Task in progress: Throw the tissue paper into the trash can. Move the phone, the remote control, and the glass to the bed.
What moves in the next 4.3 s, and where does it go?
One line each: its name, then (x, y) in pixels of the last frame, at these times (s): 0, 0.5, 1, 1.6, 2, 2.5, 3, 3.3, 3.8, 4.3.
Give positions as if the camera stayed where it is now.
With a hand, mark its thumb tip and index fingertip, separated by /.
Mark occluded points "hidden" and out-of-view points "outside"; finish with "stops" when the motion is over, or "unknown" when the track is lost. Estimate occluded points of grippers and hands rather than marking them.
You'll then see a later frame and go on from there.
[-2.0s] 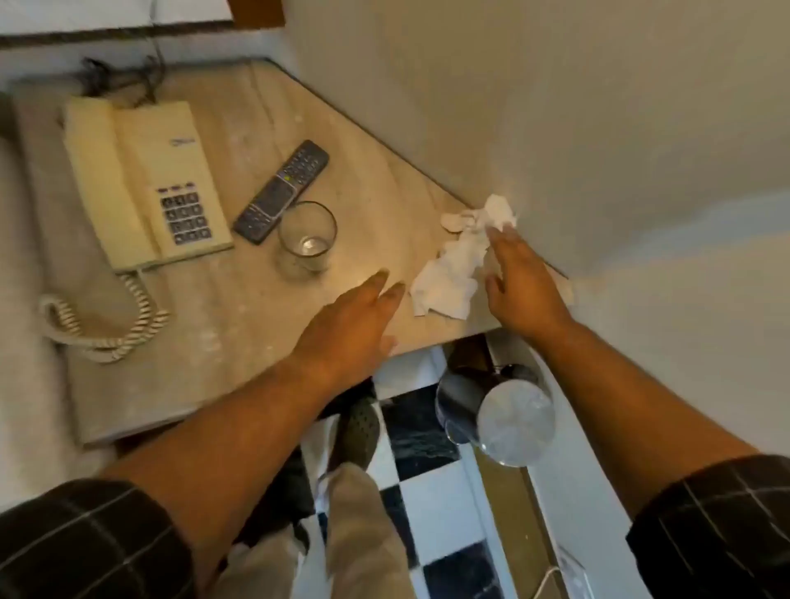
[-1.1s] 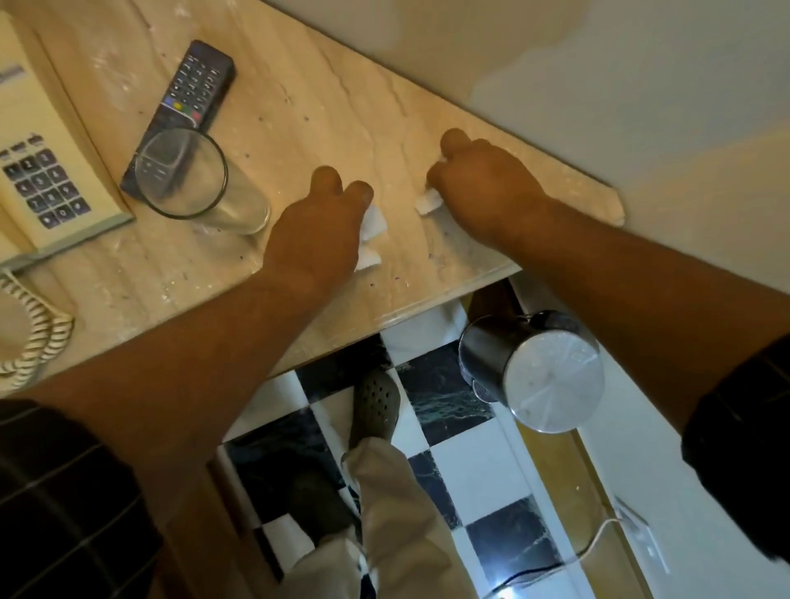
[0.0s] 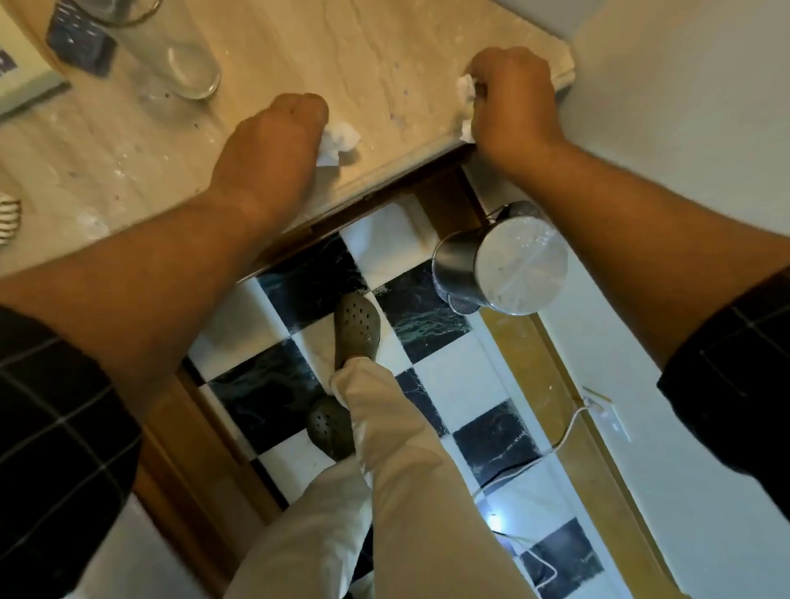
crumpled white tissue: (334, 143) (448, 229) (522, 228) (501, 294) (499, 273) (483, 258) (478, 244) (478, 244) hidden hidden
crumpled white tissue: (467, 104) (556, 242) (623, 237) (527, 319) (512, 280) (477, 262) (477, 262) (477, 262) hidden hidden
left hand: (306, 147)/(313, 124) (415, 245)/(434, 220) (502, 247)/(514, 217) (498, 299)/(500, 288) (497, 278)/(500, 266) (498, 274)/(484, 231) (462, 319)/(438, 261) (405, 349)/(362, 270) (376, 314)/(312, 229) (53, 214)/outside
right hand: (476, 94)/(473, 70) (563, 240)/(554, 228) (671, 244)/(658, 211) (567, 326)/(558, 317) (558, 278)/(553, 268) (543, 277)/(553, 249) (548, 307)/(573, 269) (501, 314)/(536, 261) (456, 266)/(496, 205) (175, 173)/(214, 80)

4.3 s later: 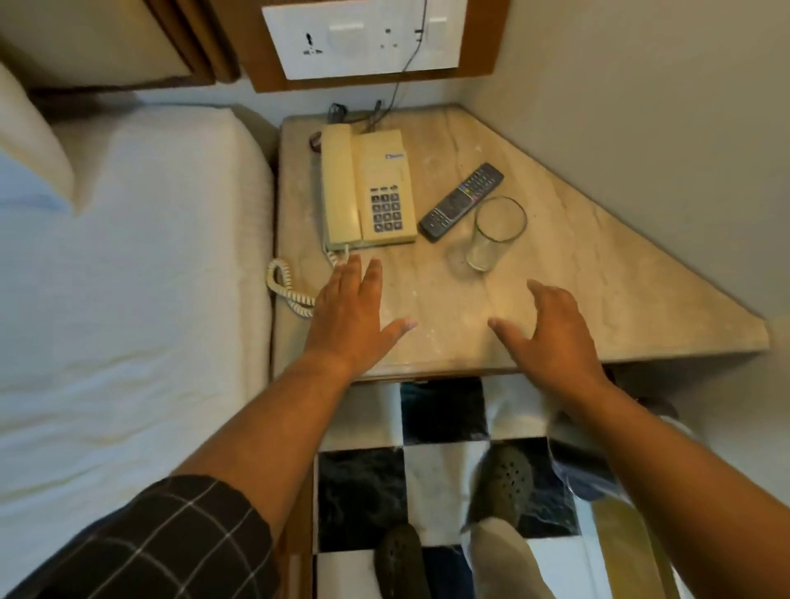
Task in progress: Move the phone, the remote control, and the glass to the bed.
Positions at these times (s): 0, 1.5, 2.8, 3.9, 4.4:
cream corded telephone: (367, 188) (40, 179) (153, 252) stops
black remote control: (460, 201) (460, 201) (460, 201) (446, 205) (167, 303)
clear drinking glass: (495, 233) (495, 233) (495, 233) (501, 240) (303, 275)
left hand: (414, 314)/(372, 254) outside (205, 232)/(160, 194) (432, 231)/(422, 219) (186, 352)/(163, 340)
right hand: (492, 319)/(530, 279) (25, 162)/(70, 217) (259, 237)/(291, 216) (460, 238)/(502, 217) (232, 294)/(278, 246)

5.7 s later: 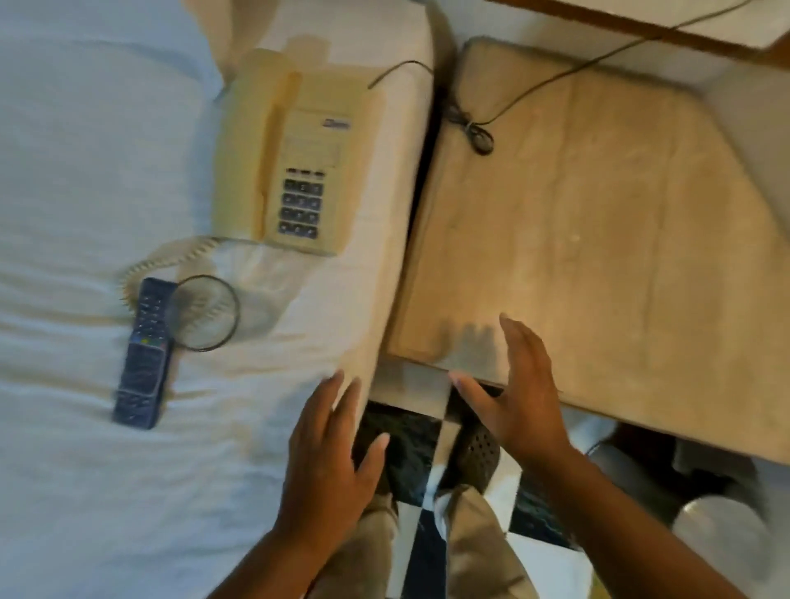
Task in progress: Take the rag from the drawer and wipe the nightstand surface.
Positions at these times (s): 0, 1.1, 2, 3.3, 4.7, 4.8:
wooden nightstand drawer: hidden (505, 384) (491, 451) (486, 456) (500, 463) (501, 462)
folded yellow rag: hidden hidden (492, 406) (493, 407) (618, 346) (618, 346)
left hand: (388, 432)/(356, 379) (488, 341)/(465, 282) (487, 342)/(464, 283) (473, 388)/(461, 399) (469, 477)/(495, 367) (469, 469)/(495, 365)
right hand: (454, 375)/(500, 316) (481, 411)/(504, 389) (464, 486)/(484, 459) (533, 399)/(534, 404) (532, 503)/(564, 398) (536, 499)/(563, 393)

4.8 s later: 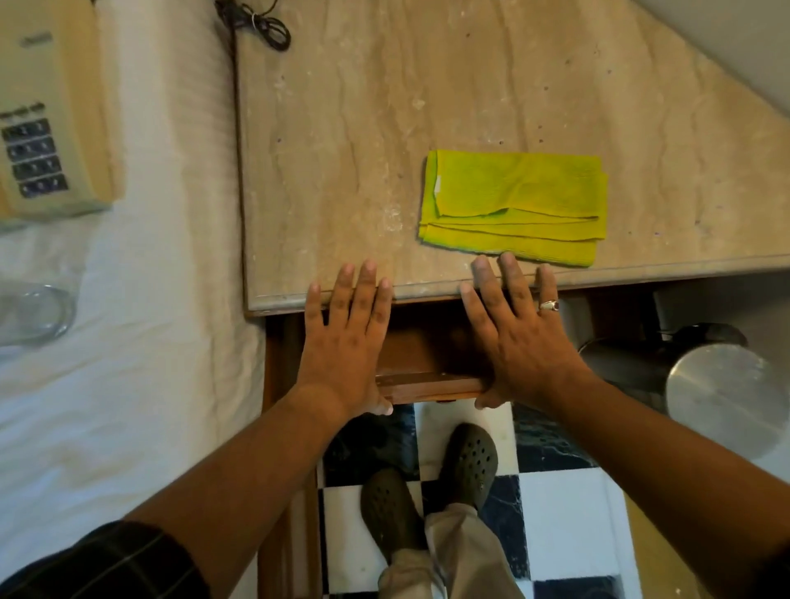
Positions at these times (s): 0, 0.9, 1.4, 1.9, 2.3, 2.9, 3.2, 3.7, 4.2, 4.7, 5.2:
wooden nightstand drawer: (428, 387) (437, 299) hidden hidden hidden hidden hidden hidden hidden hidden hidden
folded yellow rag: (513, 206) (504, 201) (550, 128) (551, 152) (526, 136) (535, 121) outside (650, 116) (575, 69) (643, 119) (757, 195)
left hand: (399, 409)/(376, 276) (405, 201)/(377, 129) (398, 216)/(374, 148) (398, 214)/(371, 158) (395, 218)/(370, 155) (469, 79)/(438, 20) (492, 104)/(471, 45) (491, 115)/(469, 66) (488, 120)/(470, 72) (492, 122)/(472, 66) (503, 121)/(471, 68)
right hand: (487, 416)/(478, 286) (499, 215)/(480, 184) (525, 120)/(535, 84) (510, 150)/(537, 119) (495, 133)/(516, 105) (497, 120)/(515, 90) outside (619, 107)/(639, 91) (545, 66)/(561, 47) (588, 108)/(613, 82) (733, 174)/(757, 160)

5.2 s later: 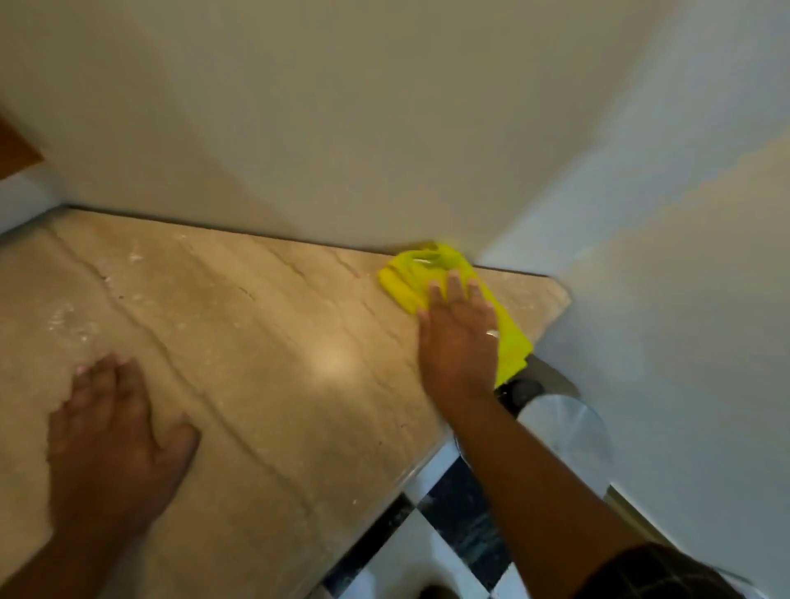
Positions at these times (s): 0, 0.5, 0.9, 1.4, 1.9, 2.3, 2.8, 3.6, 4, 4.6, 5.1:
folded yellow rag: (454, 312) (504, 325) (528, 297) (420, 360) (410, 376) (430, 370) (449, 351) (484, 332) (535, 314) (524, 303) (557, 317)
left hand: (192, 422)/(132, 375) (276, 412)/(287, 338) stops
right hand: (425, 316)/(435, 290) (461, 328)/(472, 301) (511, 298)/(525, 287) (379, 368)/(393, 325) (384, 388)/(385, 343) (397, 376)/(409, 333) (409, 361)/(430, 317) (458, 341)/(508, 325) (512, 308)/(564, 312) (491, 305)/(537, 287) (553, 294)/(585, 317)

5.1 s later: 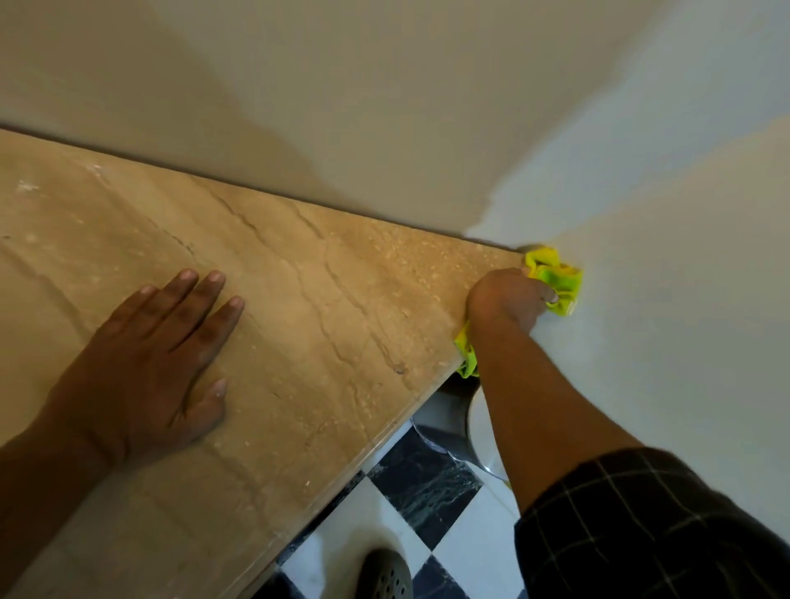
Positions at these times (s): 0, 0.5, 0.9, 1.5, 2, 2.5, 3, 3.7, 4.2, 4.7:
folded yellow rag: (528, 296) (417, 296) (475, 273) (148, 232) (149, 221) outside outside outside outside hidden
left hand: (220, 385)/(234, 299) (219, 385)/(232, 300) (215, 394)/(229, 302) outside (221, 243)/(168, 193) (65, 203)/(13, 137) outside outside outside unknown
right hand: (528, 272)/(555, 298) (385, 296)/(411, 258) (430, 267)/(479, 256) (85, 201)/(135, 175) (283, 277)/(274, 229) (183, 262)/(177, 215) (115, 254)/(116, 202) (126, 254)/(125, 196) (168, 269)/(140, 203) unknown

